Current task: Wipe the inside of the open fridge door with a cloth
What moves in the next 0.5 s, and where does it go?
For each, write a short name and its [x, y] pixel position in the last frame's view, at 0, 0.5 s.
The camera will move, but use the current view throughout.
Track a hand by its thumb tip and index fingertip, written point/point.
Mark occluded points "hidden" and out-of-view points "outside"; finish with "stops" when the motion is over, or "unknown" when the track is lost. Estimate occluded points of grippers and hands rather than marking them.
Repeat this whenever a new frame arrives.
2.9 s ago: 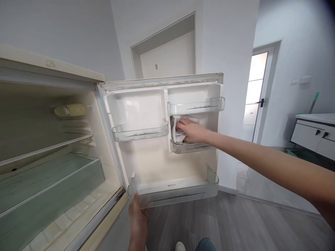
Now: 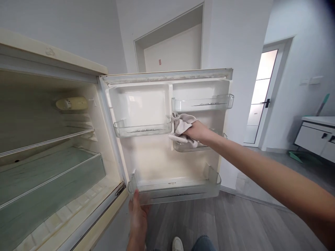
white cleaning cloth: [183, 128] [183, 139]
right hand: [180, 131]/[179, 128] [188, 141]/[189, 144]

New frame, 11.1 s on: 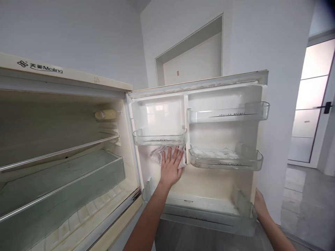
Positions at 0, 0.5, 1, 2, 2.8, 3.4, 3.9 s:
white cleaning cloth: [167, 155] [153, 155] [169, 156] [159, 155] [161, 155] [176, 166] [188, 182]
left hand: [180, 165]/[180, 150] [165, 157]/[157, 146] [180, 166]/[182, 151] [171, 160]/[167, 147] [169, 166]/[172, 153] [179, 180]/[187, 169] [184, 193]/[195, 184]

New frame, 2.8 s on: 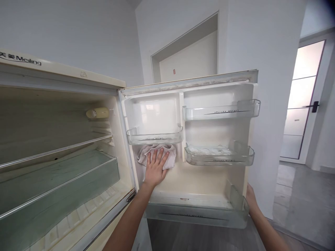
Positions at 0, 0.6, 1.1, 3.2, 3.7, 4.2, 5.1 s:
white cleaning cloth: [157, 155] [172, 167] [185, 182] [228, 178] [234, 177] [225, 179] [155, 154]
left hand: [165, 167]/[167, 153] [175, 181]/[183, 169] [180, 194]/[191, 184] [246, 188]/[237, 168] [248, 188]/[242, 166] [239, 193]/[237, 170] [160, 164]/[164, 150]

